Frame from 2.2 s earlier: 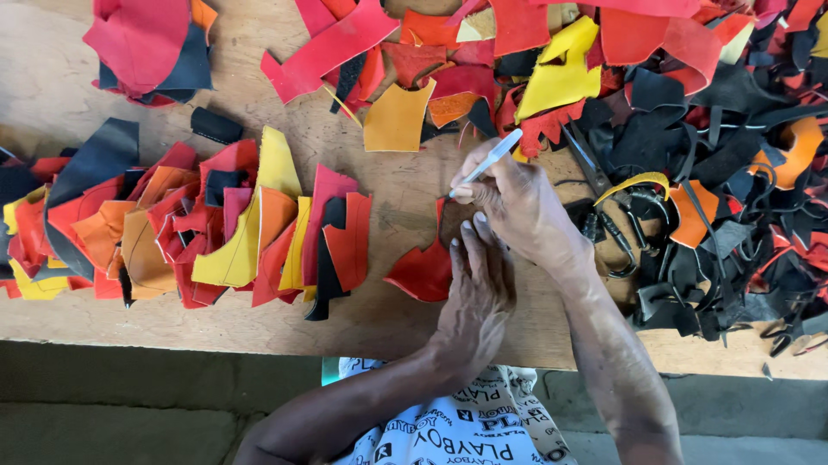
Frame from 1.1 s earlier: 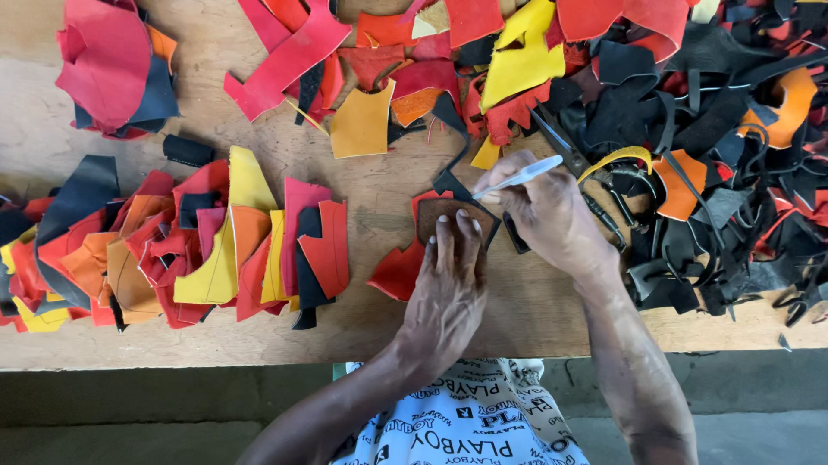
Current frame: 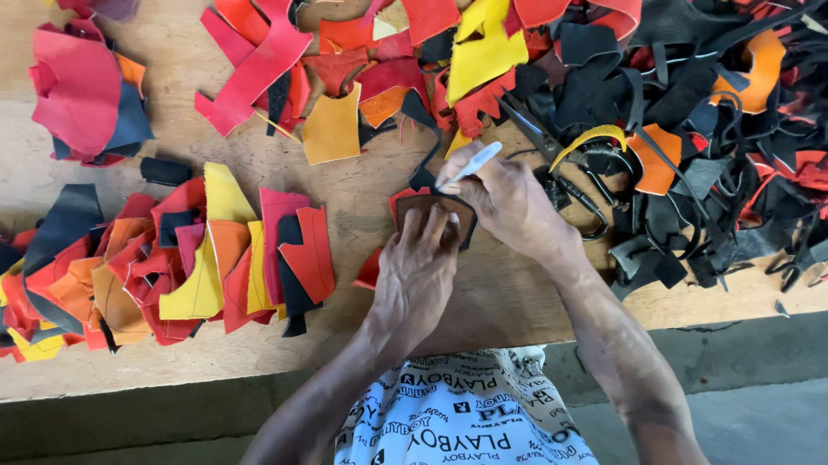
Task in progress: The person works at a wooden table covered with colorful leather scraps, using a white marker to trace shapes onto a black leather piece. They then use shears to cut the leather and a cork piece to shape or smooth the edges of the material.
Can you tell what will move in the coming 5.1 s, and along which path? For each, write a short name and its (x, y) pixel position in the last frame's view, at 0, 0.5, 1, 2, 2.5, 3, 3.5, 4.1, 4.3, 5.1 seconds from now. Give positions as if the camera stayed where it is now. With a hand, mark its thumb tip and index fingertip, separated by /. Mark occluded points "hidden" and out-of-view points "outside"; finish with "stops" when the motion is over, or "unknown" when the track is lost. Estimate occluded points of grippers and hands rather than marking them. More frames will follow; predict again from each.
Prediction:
white marker pen: (472, 165) (527, 200) (537, 208) (492, 242) (505, 235) (503, 184) (451, 188) (438, 181) (441, 179) (563, 141)
brown cork template: (435, 217) (454, 224) (455, 223) (458, 215) (456, 216) (449, 222) (448, 221) (448, 225) (448, 226) (554, 84)
black leather piece: (463, 217) (477, 233) (478, 241) (458, 252) (452, 253) (473, 232) (434, 217) stops
left hand: (447, 256)/(450, 223) (445, 243)/(463, 207) (444, 232)/(457, 212) (442, 224)/(453, 208) (440, 223)/(451, 207) (435, 259)/(455, 217) (434, 257)/(434, 168) (434, 261)/(425, 172) (435, 259)/(421, 170) (432, 255)/(425, 205)
right hand: (453, 187)/(451, 175) (507, 212)/(506, 196) (507, 219)/(516, 205) (466, 252)/(472, 235) (483, 244)/(481, 234) (504, 217)/(502, 204) (457, 251)/(472, 199) (443, 242)/(460, 188) (447, 238)/(467, 186) (510, 154)/(502, 166)

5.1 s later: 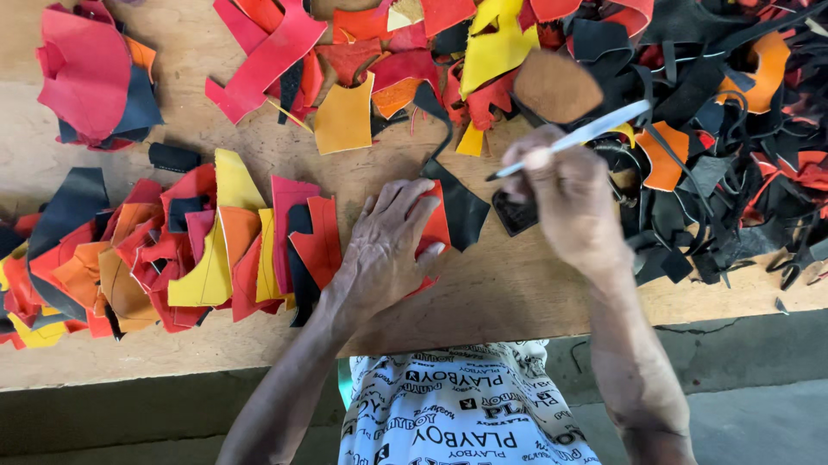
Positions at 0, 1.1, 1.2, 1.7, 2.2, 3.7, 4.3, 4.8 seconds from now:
white marker pen: (572, 139) (475, 164) (475, 171) (477, 210) (482, 200) (507, 226) stops
black leather piece: (463, 209) (463, 209) (463, 209) (463, 209) (463, 209) (502, 228) (529, 234) (557, 111)
large metal shears: (564, 150) (564, 150) (564, 150) (564, 150) (564, 150) (564, 150) (585, 181) (680, 175)
left hand: (439, 251)/(433, 201) (434, 252)/(432, 207) (435, 252)/(434, 205) (433, 253)/(432, 207) (433, 251)/(431, 207) (461, 226)/(478, 194) (478, 217)/(488, 208) (488, 110)/(482, 85)
right hand: (520, 151)/(512, 163) (450, 182)/(449, 174) (450, 188)/(450, 181) (457, 230)/(451, 218) (456, 218)/(453, 205) (539, 242)/(546, 224) (592, 224)/(616, 186) (635, 254)/(639, 225)

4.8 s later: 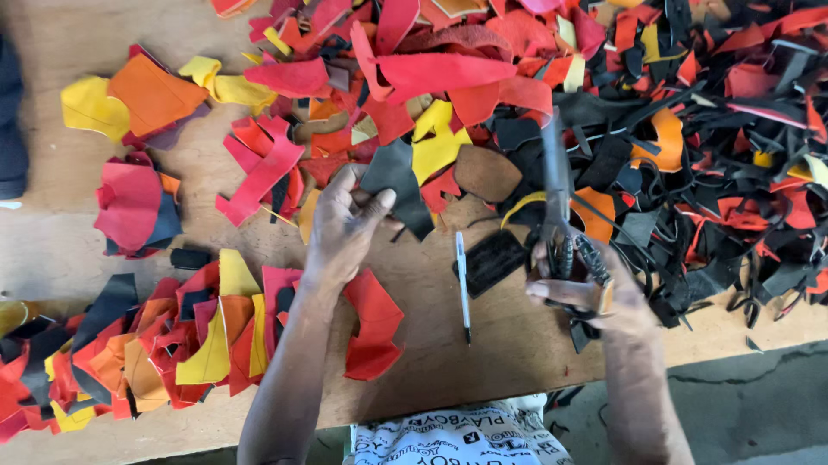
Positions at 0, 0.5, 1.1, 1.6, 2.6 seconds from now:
black leather piece: (397, 185) (386, 150) (384, 153) (387, 169) (376, 149)
large metal shears: (560, 220) (495, 246) (474, 249) (467, 226) (469, 235)
left hand: (394, 192)/(389, 176) (397, 171)/(389, 147) (397, 166)/(385, 144) (400, 173)/(401, 163) (391, 170)/(390, 151)
right hand: (538, 287)/(541, 264) (474, 296)/(472, 258) (452, 296)/(444, 257) (438, 264)/(446, 216) (445, 286)/(447, 254)

